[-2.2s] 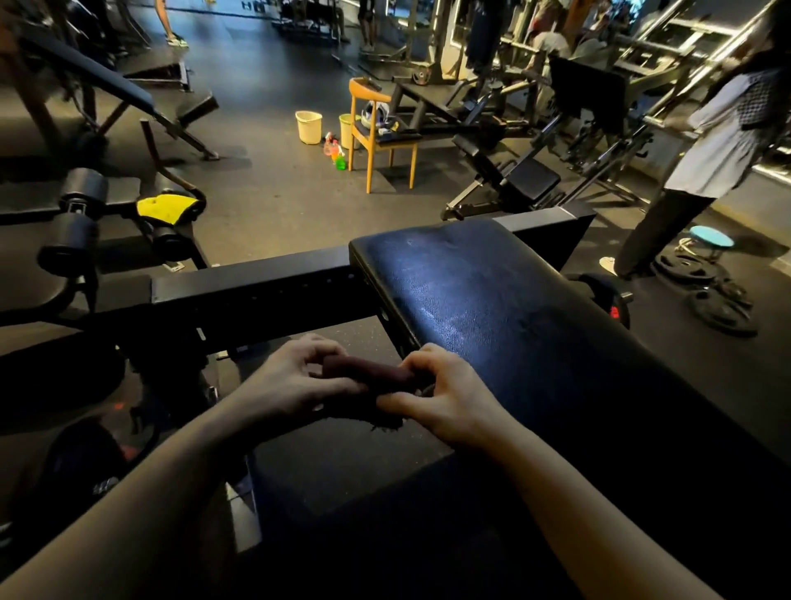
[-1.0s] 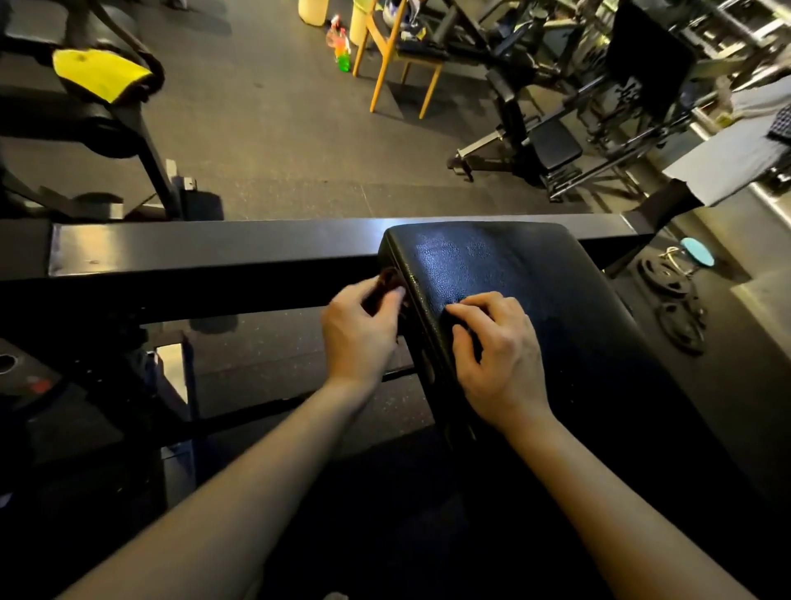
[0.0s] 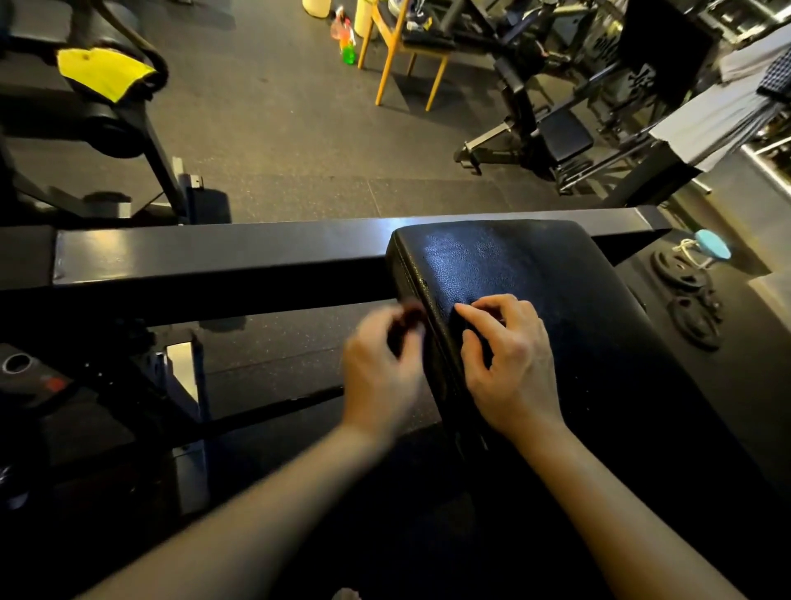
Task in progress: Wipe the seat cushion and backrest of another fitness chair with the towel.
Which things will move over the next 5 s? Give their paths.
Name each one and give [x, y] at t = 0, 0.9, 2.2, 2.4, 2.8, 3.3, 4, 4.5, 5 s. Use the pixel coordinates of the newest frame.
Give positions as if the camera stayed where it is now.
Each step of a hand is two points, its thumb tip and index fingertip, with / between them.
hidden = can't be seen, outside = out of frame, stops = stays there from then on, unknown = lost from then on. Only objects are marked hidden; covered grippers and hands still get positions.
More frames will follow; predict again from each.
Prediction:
dark reddish-brown towel: [407, 322] [443, 445] [416, 351] [400, 315] [377, 290] [371, 252] [362, 278] [409, 349] [383, 307]
left hand: [416, 329]/[418, 321] [453, 447]/[461, 436] [428, 349]/[434, 348] [411, 322]/[415, 318] [379, 278]/[381, 278] [387, 262]/[374, 245] [355, 292]/[361, 271] [397, 371]/[417, 343] [398, 313]/[392, 296]

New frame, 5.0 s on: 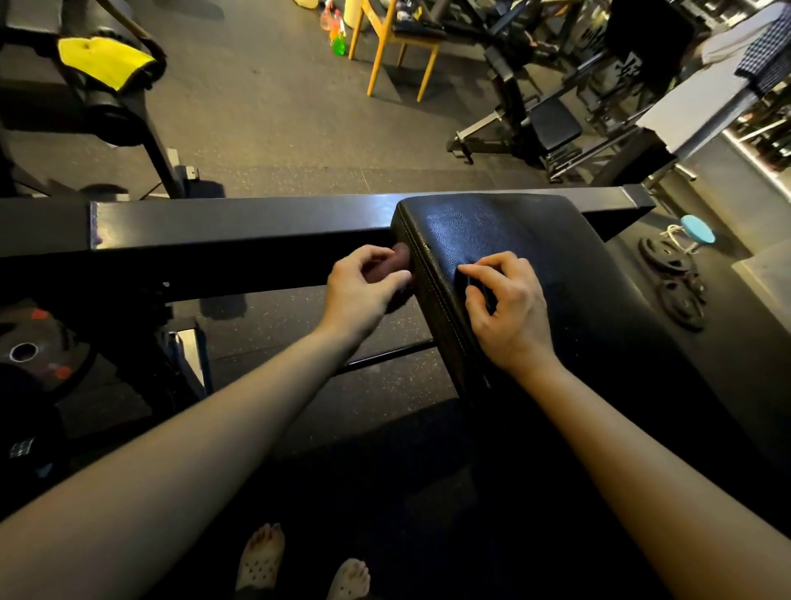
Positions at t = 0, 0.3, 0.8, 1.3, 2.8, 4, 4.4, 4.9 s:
dark reddish-brown towel: [392, 268] [434, 381] [406, 282] [427, 327] outside outside outside outside
left hand: [406, 273]/[400, 258] [433, 389]/[442, 373] [401, 286]/[403, 273] [427, 331]/[433, 320] outside outside outside outside
right hand: [472, 287]/[464, 268] [472, 287]/[464, 268] [473, 286]/[463, 269] [473, 284]/[462, 265] [616, 567]/[600, 529] [622, 579]/[597, 530] [622, 578]/[600, 533] [616, 573]/[597, 531]

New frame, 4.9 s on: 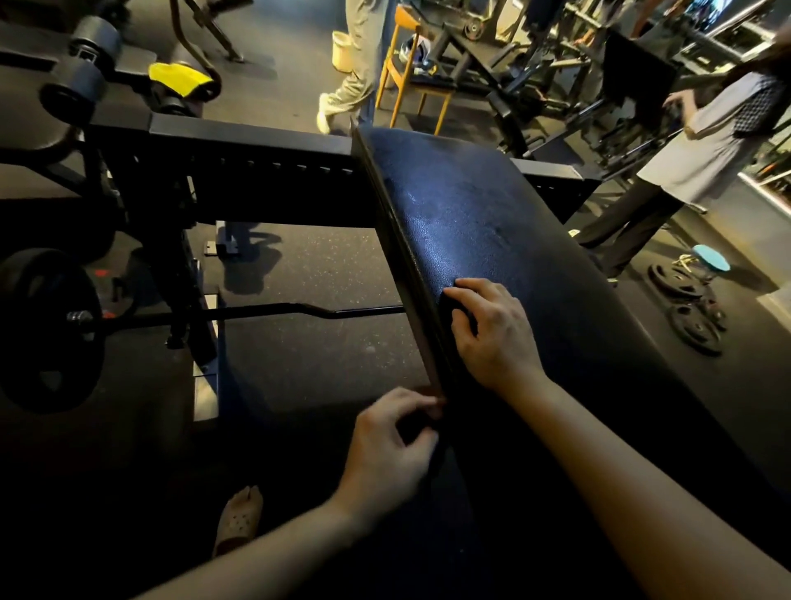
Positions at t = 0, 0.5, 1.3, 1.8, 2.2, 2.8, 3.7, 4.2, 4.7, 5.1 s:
dark reddish-brown towel: [424, 412] [449, 458] [444, 481] [448, 483] [445, 463] [382, 296] [431, 413] [380, 253] [363, 202] [390, 272]
left hand: [434, 423]/[446, 402] [461, 476]/[476, 451] [465, 492]/[472, 470] [472, 494]/[475, 472] [464, 480]/[466, 458] [390, 292]/[374, 276] [437, 426]/[445, 412] [384, 249]/[381, 241] [369, 206]/[376, 198] [395, 276]/[404, 270]
right hand: [456, 313]/[449, 293] [488, 396]/[480, 366] [489, 395]/[479, 362] [488, 394]/[479, 364] [489, 394]/[479, 362] [489, 398]/[479, 364] [491, 393]/[480, 365] [486, 351]/[478, 342] [478, 349]/[472, 339] [490, 364]/[481, 352]

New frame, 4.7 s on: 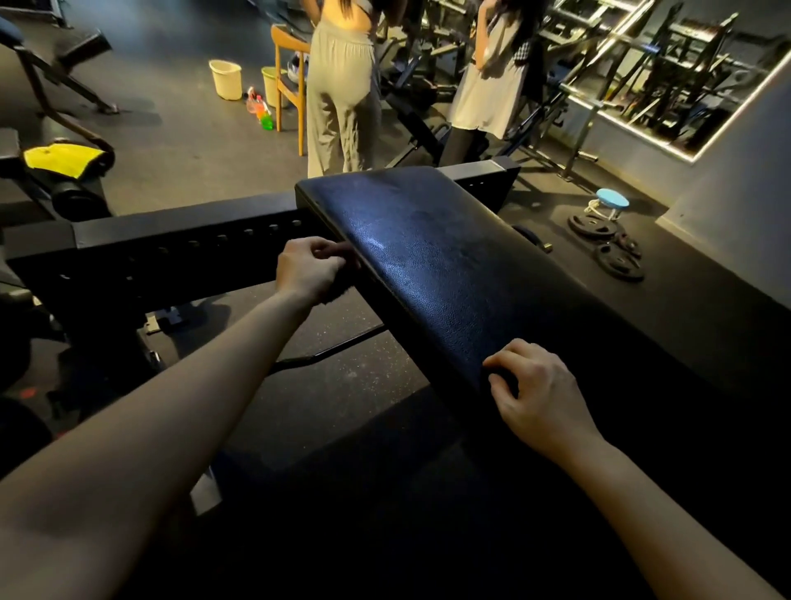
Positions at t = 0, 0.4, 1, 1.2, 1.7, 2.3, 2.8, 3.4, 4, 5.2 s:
dark reddish-brown towel: [339, 265] [390, 329] [484, 464] [554, 564] outside outside outside outside outside outside
left hand: [345, 267]/[349, 258] [396, 331]/[402, 323] [501, 493]/[489, 463] [582, 584]/[549, 536] outside outside outside outside outside outside
right hand: [494, 378]/[486, 370] [512, 391]/[500, 382] [673, 550]/[650, 528] outside outside outside outside outside outside outside

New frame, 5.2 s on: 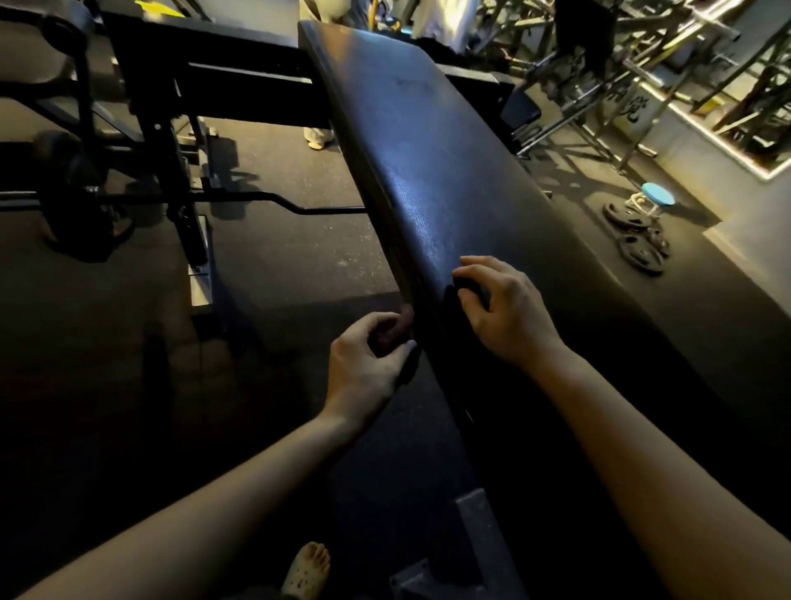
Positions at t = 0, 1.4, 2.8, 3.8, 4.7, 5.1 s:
dark reddish-brown towel: [395, 332] [465, 494] [429, 383] [393, 317] [451, 451] [442, 412]
left hand: [413, 343]/[404, 321] [487, 504]/[485, 474] [442, 397]/[442, 372] [393, 321]/[393, 307] [452, 473]/[457, 440] [443, 440]/[450, 406]
right hand: [465, 294]/[459, 280] [524, 428]/[518, 392] stops

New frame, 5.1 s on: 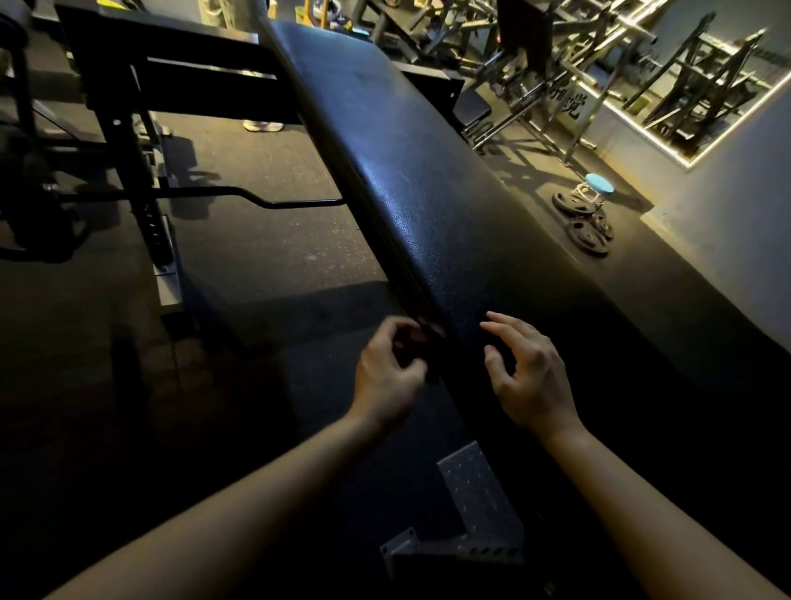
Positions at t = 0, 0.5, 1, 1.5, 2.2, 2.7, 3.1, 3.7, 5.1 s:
dark reddish-brown towel: [420, 343] [394, 287] [467, 431] outside [487, 490] [521, 520] [506, 500] outside [554, 570]
left hand: [422, 366]/[426, 337] [399, 301]/[398, 282] [481, 432]/[481, 412] [579, 599]/[578, 582] [491, 489]/[494, 472] [531, 522]/[534, 509] [513, 502]/[516, 485] outside/[584, 595] [526, 587]/[563, 556]
right hand: [489, 351]/[484, 326] [487, 348]/[482, 324] [518, 373]/[513, 347] [645, 597]/[621, 544] [644, 596]/[624, 544] outside/[624, 544] outside/[626, 544] outside/[623, 543] [644, 589]/[626, 543]

